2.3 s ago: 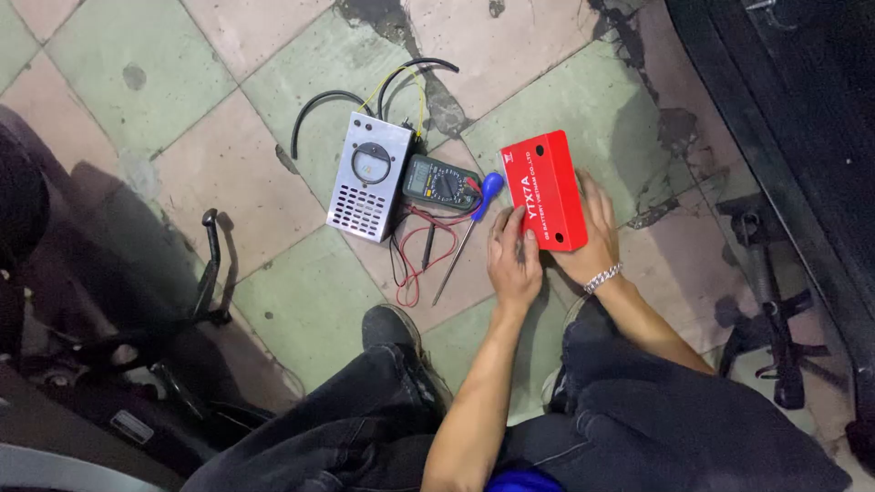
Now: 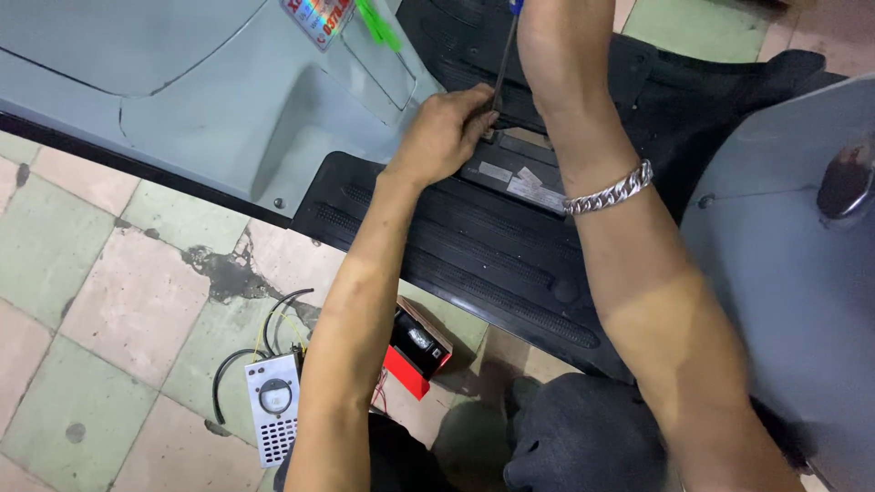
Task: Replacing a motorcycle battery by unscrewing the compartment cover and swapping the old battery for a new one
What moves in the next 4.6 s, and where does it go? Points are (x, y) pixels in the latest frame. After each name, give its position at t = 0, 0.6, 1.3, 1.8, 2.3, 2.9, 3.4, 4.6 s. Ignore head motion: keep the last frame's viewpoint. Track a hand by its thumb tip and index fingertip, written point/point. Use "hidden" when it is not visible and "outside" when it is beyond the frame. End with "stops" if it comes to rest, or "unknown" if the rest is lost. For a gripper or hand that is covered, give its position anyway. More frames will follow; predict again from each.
blue-handled screwdriver: (509, 41) (518, 32) (532, 19) (517, 13) (512, 8) (536, 0) (528, 1) (651, 56)
left hand: (496, 112)/(487, 117) (492, 108)/(487, 111) (514, 88)/(523, 55) (512, 95)/(505, 93) (518, 98)/(502, 100) (523, 98)/(515, 94) (515, 94)/(516, 90) (438, 197)/(442, 197)

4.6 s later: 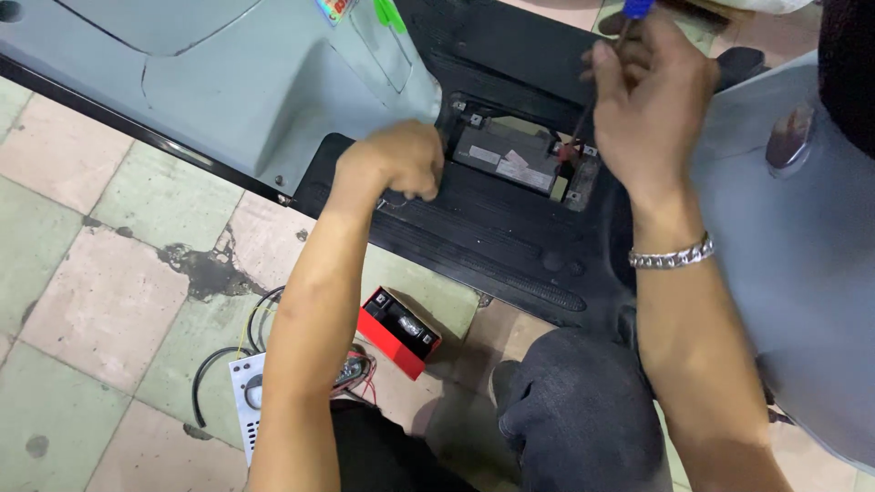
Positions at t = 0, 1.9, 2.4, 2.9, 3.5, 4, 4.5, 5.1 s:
blue-handled screwdriver: (615, 55) (615, 66) (626, 55) (638, 59) (630, 61) (629, 54) (633, 49) (626, 53)
left hand: (425, 191)/(427, 191) (584, 125)/(577, 131) (594, 118)/(612, 101) (589, 124)/(599, 111) (589, 128)/(580, 116) (590, 130)/(582, 140) (561, 151)/(548, 157) (556, 150)/(551, 159)
right hand: (602, 49)/(602, 41) outside (608, 51)/(607, 48) (623, 63)/(629, 34) (611, 63)/(604, 59) (611, 66)/(610, 48) (620, 65)/(608, 73) (610, 75)/(606, 56)

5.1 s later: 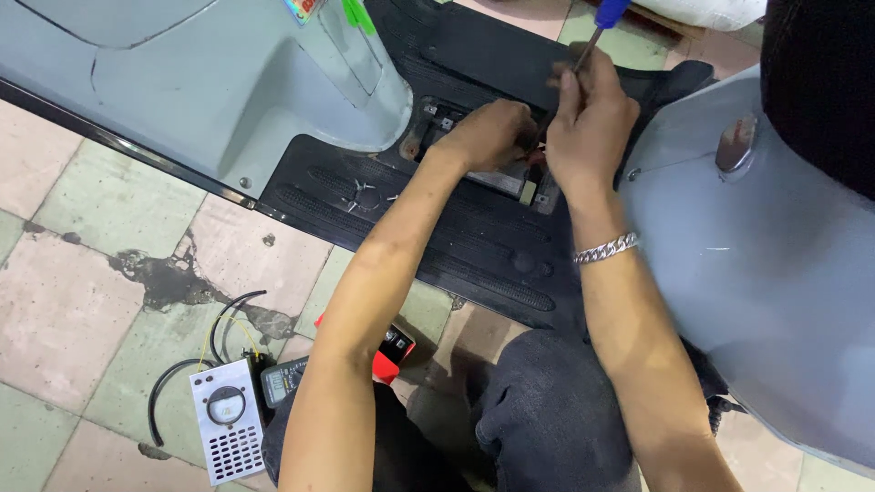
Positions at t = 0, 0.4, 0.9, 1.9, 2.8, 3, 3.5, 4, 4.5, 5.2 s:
blue-handled screwdriver: (587, 52) (591, 50) (591, 45) (545, 125) (538, 129) (535, 129) (536, 130) (537, 130) (540, 132) (546, 121)
left hand: (523, 147)/(519, 156) (523, 142)/(522, 157) (543, 155)/(532, 137) (525, 152)/(524, 148) (456, 131)/(484, 132) (478, 147)/(485, 135) (474, 142)/(479, 141) (475, 139)/(480, 140) (476, 141)/(483, 136) (474, 142)/(475, 144)
right hand: (573, 73)/(568, 54) (575, 74)/(575, 55) (571, 63)/(573, 57) (552, 155)/(544, 158) (538, 164)/(539, 167) (536, 166)/(538, 168) (540, 168)/(537, 168) (539, 169)/(543, 171) (524, 161)/(532, 162) (533, 152)/(536, 156)

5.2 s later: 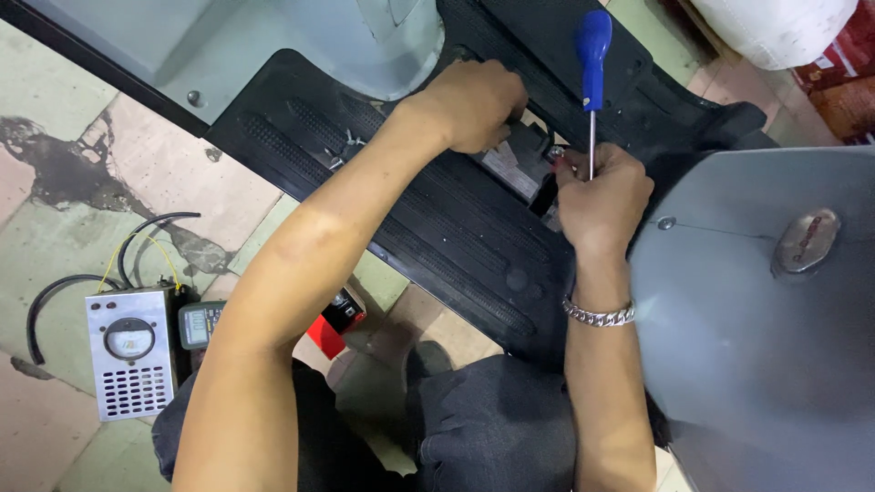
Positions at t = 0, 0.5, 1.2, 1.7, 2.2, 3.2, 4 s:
left hand: (499, 128)/(498, 129) (496, 128)/(503, 127) (499, 129)/(510, 122) (494, 130)/(508, 123) (494, 128)/(507, 126) (567, 145)/(562, 149) (573, 148)/(563, 160)
right hand: (564, 164)/(566, 171) (562, 163)/(568, 176) (562, 163)/(569, 178) (561, 162)/(569, 178) (562, 165)/(572, 184) (575, 179)/(583, 186) (594, 178)/(588, 188)

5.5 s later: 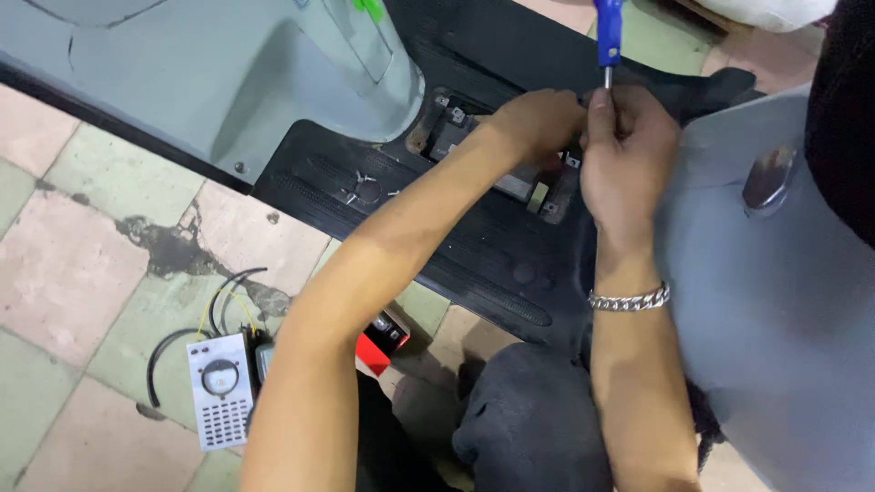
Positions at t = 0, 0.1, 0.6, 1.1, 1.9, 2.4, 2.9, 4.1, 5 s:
left hand: (555, 159)/(575, 142) (552, 163)/(574, 136) (551, 156)/(546, 149) (566, 149)/(581, 141) (581, 134)/(582, 138) (551, 172)/(573, 146) (565, 167)/(544, 150) (572, 118)/(560, 119) (456, 173)/(449, 154)
right hand: (603, 95)/(586, 107) (609, 89)/(593, 103) (612, 88)/(596, 92) (611, 89)/(597, 98) (608, 94)/(589, 102) (605, 96)/(590, 102) (604, 96)/(588, 103) (597, 94)/(588, 107) (603, 101)/(605, 101)

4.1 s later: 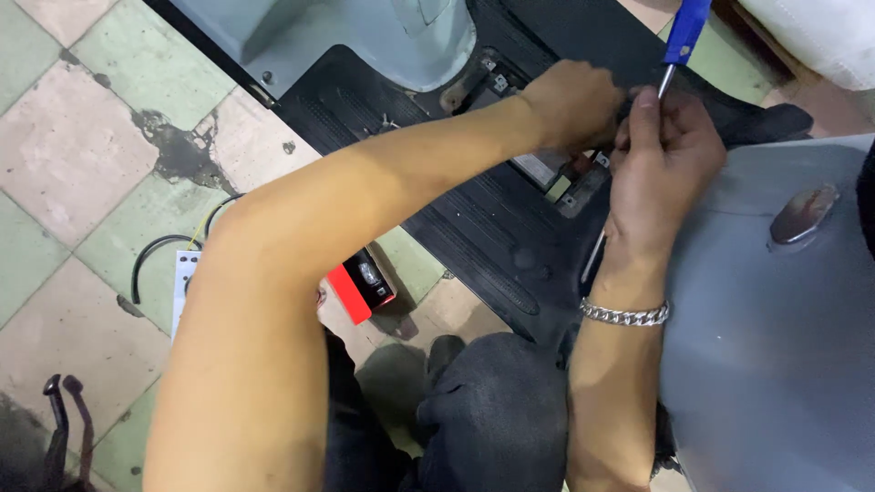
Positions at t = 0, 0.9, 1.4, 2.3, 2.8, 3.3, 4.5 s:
blue-handled screwdriver: (658, 96) (667, 105) (613, 123) (580, 142) (567, 151) (570, 143) (578, 143)
left hand: (613, 116)/(601, 114) (482, 142)/(479, 121) (573, 157)/(571, 138) (489, 82)/(492, 88) (489, 89)/(496, 81) (485, 89)/(507, 74) (550, 158)/(511, 82)
right hand: (648, 91)/(635, 103) (651, 102)/(653, 102) (613, 114)/(609, 120) (576, 151)/(575, 157) (567, 163)/(566, 165) (569, 156)/(568, 166) (576, 150)/(575, 160)

